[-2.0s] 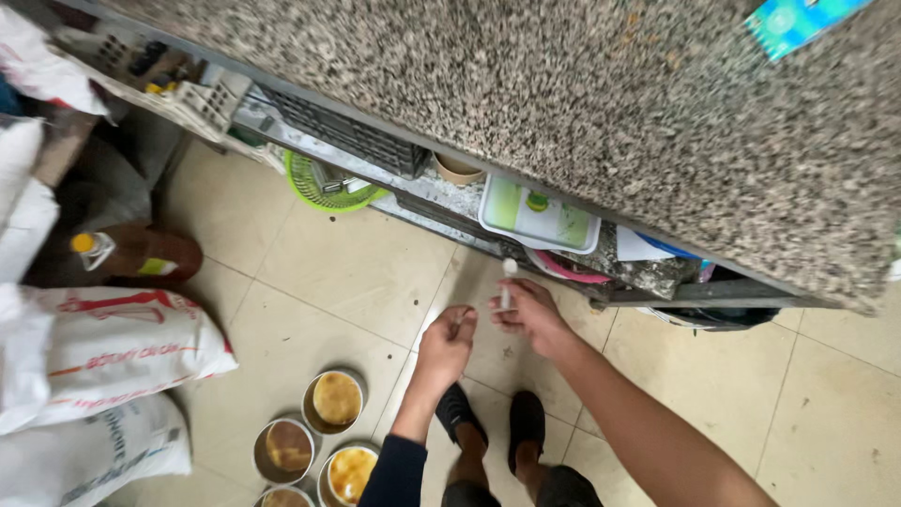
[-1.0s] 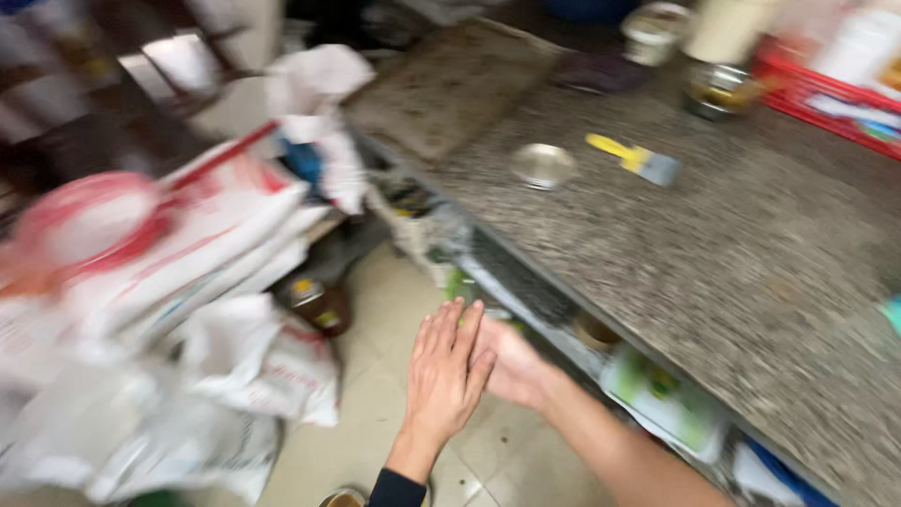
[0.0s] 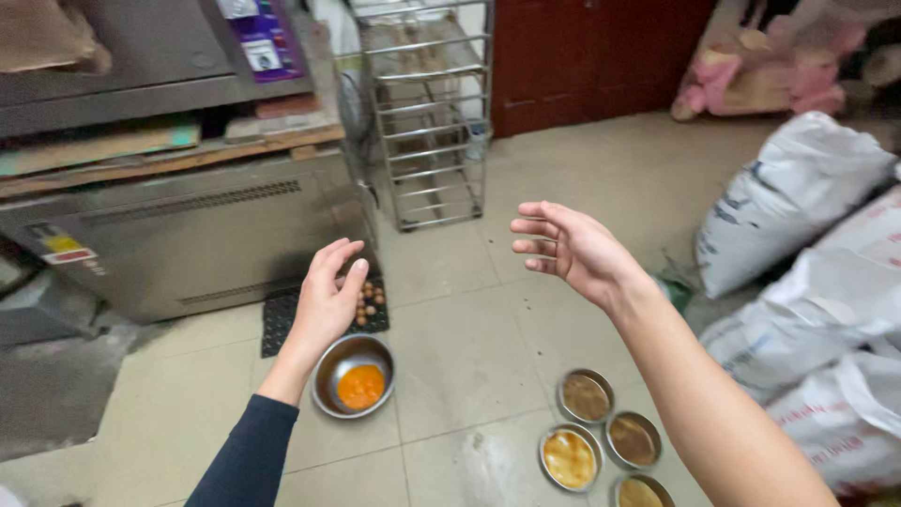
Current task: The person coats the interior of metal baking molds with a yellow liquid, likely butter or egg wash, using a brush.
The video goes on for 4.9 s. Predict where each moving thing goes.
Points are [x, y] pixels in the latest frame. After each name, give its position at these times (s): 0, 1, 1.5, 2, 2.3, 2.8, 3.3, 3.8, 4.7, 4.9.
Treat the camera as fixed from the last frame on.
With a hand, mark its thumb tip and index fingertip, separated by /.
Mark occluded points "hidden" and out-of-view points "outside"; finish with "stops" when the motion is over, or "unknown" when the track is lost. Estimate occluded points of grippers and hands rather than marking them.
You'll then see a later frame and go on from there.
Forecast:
small two-handled metal pot: hidden outside outside outside [315, 119] outside hidden hidden hidden hidden
pastry brush with dark brown wooden handle: hidden outside outside outside [328, 115] outside hidden hidden hidden hidden
left hand: [362, 265]/[361, 244] outside outside outside [264, 63]/[266, 83] outside unknown
right hand: [546, 205]/[525, 212] outside outside outside [347, 136]/[346, 139] outside unknown

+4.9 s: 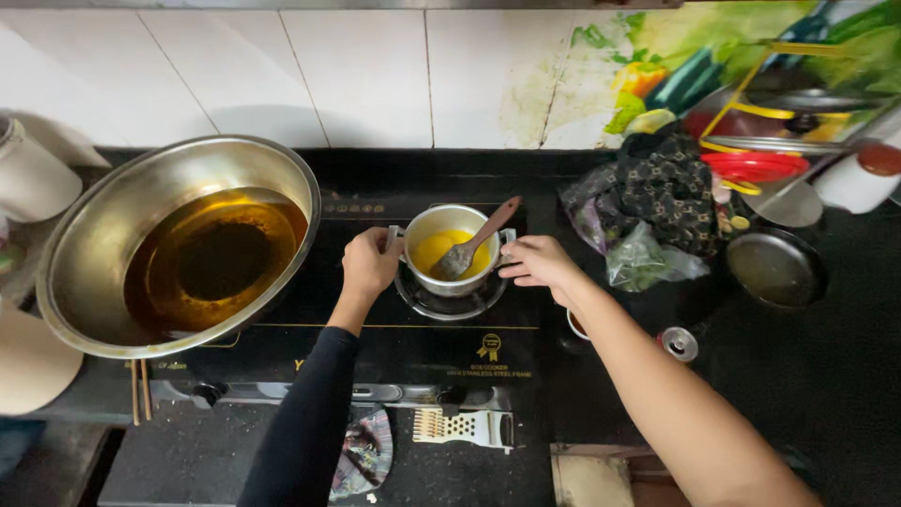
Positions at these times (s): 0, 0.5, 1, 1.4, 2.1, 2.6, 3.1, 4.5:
small two-handled metal pot: [450, 249] [424, 242] stops
pastry brush with dark brown wooden handle: [474, 241] [481, 218] [481, 218] [481, 218] [448, 207] [417, 212] [388, 224] [382, 218]
black stove knob: [450, 399] [450, 399] [449, 356] [453, 367] [391, 362] stops
left hand: [402, 236]/[392, 232] [379, 252]/[365, 249] [459, 363]/[434, 361] [448, 364]/[459, 383] [447, 211]/[436, 205] [444, 172]/[427, 175] [402, 231]/[397, 233] [390, 227]/[388, 227]
right hand: [510, 245]/[503, 253] [508, 239]/[502, 252] [493, 320]/[497, 310] [498, 338]/[492, 317] [491, 249]/[501, 252] [487, 242]/[500, 244] [486, 235]/[491, 240] [470, 234]/[477, 239]

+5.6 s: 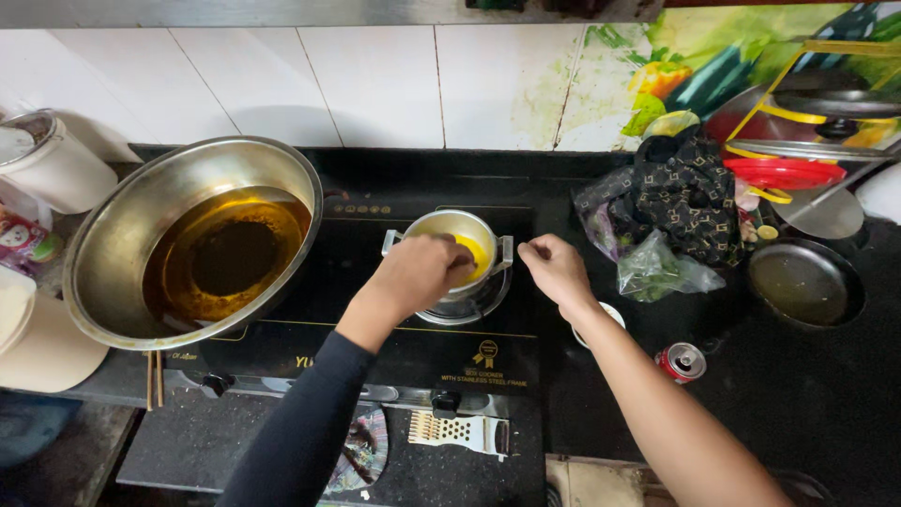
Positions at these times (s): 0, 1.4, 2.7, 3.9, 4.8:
pastry brush with dark brown wooden handle: [462, 262] hidden hidden [449, 257] [446, 249]
left hand: [470, 271]/[465, 266] [465, 272]/[459, 267] [464, 265]/[458, 263] [457, 259]/[454, 254] [427, 317]/[416, 264]

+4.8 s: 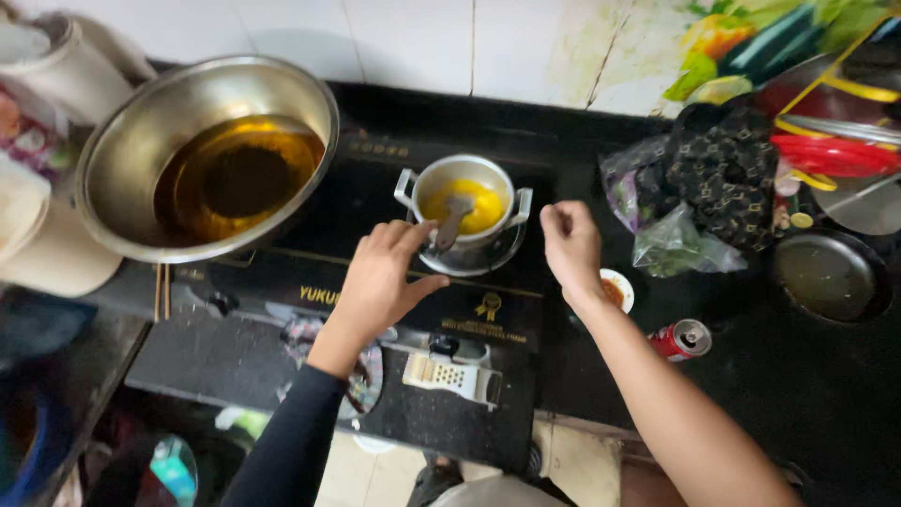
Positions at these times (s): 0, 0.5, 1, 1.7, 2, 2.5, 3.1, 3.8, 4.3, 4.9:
small two-handled metal pot: [463, 204] [463, 204] [463, 204] [457, 268] [286, 407] outside outside outside outside outside
pastry brush with dark brown wooden handle: [452, 223] [452, 223] [452, 223] [439, 324] outside outside outside outside outside outside
black stove knob: [443, 344] [452, 316] [470, 376] [470, 376] hidden hidden hidden hidden hidden hidden
left hand: [438, 281]/[431, 226] [461, 322]/[436, 336] [418, 267]/[407, 277] [384, 238]/[388, 252] [232, 379]/[258, 386] outside outside outside outside outside
right hand: [546, 211]/[550, 218] [557, 204]/[554, 213] [556, 218]/[560, 224] [549, 226]/[546, 225] [403, 286]/[403, 301] outside outside outside outside outside

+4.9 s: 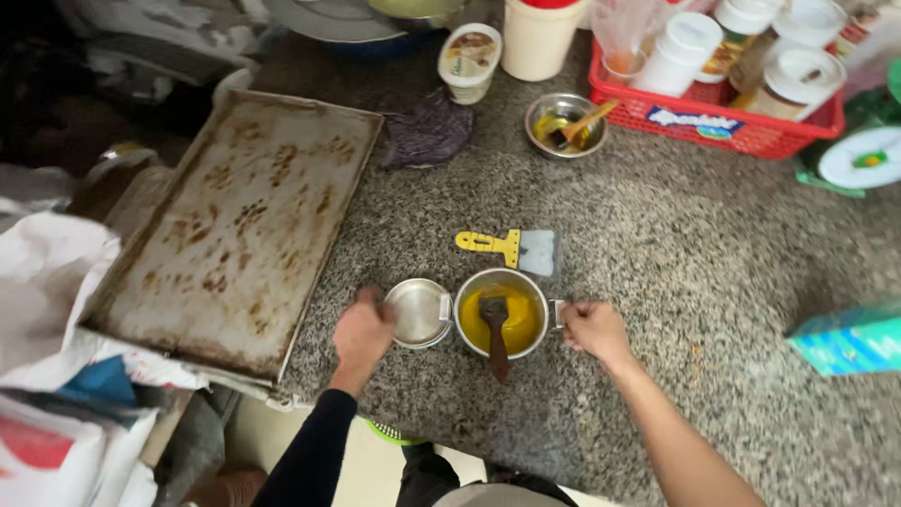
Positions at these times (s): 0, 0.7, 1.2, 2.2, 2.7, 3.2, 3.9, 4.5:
small two-handled metal pot: [500, 314] [497, 286] [497, 286] [506, 280] [511, 267] [516, 267] [526, 263] [510, 254]
pastry brush with dark brown wooden handle: [496, 334] [476, 293] [476, 293] [477, 256] [437, 260] [454, 244] [431, 263] [472, 241]
small round metal baking mold: [417, 311] [382, 272] [568, 268] [579, 336] [579, 336] [579, 336] [579, 336] [571, 339]
left hand: [394, 310]/[383, 303] [356, 261]/[352, 261] [460, 261]/[439, 246] [482, 247]/[479, 247] [435, 250]/[438, 254] [472, 234]/[461, 239] [428, 252]/[438, 255] [486, 238]/[483, 232]
right hand: [563, 307]/[562, 327] [547, 302]/[546, 330] [588, 262]/[584, 265] [525, 317]/[517, 351] [521, 309]/[499, 338] [522, 307]/[504, 342] [526, 308]/[504, 334] [588, 329]/[609, 322]

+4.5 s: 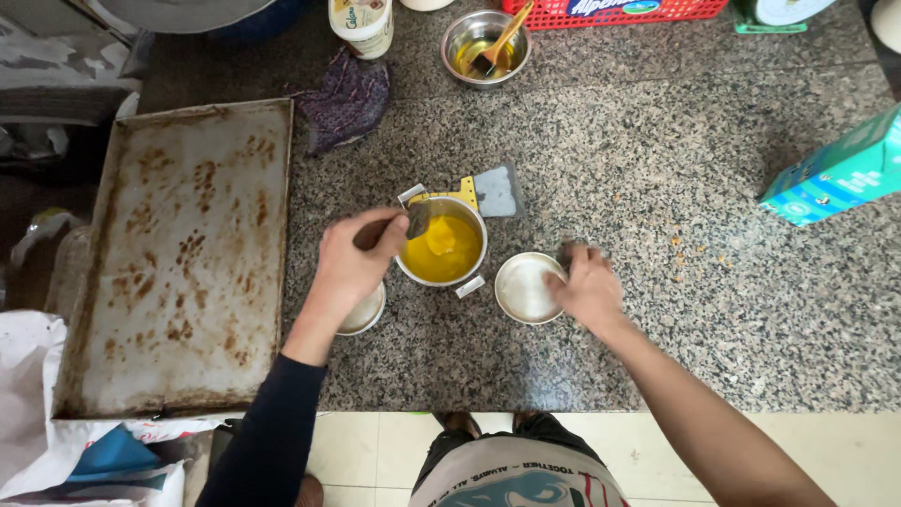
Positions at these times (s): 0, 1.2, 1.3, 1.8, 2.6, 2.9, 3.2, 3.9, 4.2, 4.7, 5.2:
pastry brush with dark brown wooden handle: [394, 227] [449, 281] [411, 272] [402, 283] [465, 267] [491, 245] [509, 232] [503, 220] [479, 235] [444, 235] [433, 219]
small round metal baking mold: [532, 287] [480, 241] [469, 241] [414, 239] [502, 232] [542, 232] [552, 225] [552, 219] [551, 204] [559, 226] [559, 223]
left hand: [403, 222]/[400, 214] [457, 296]/[464, 268] [419, 276]/[417, 251] [403, 292]/[397, 262] [465, 307]/[474, 271] [489, 289]/[501, 256] [519, 284]/[530, 253] [512, 238]/[514, 210] [501, 244]/[510, 227] [465, 231]/[453, 238] [436, 219]/[433, 213]
right hand: [546, 273]/[566, 258] [518, 189]/[466, 204] [505, 190]/[454, 204] [450, 190]/[403, 205] [528, 171]/[470, 190] [576, 170]/[517, 188] [591, 169]/[532, 186] [589, 168]/[532, 180] [590, 154]/[537, 168] [599, 183]/[549, 198] [598, 181]/[549, 193]

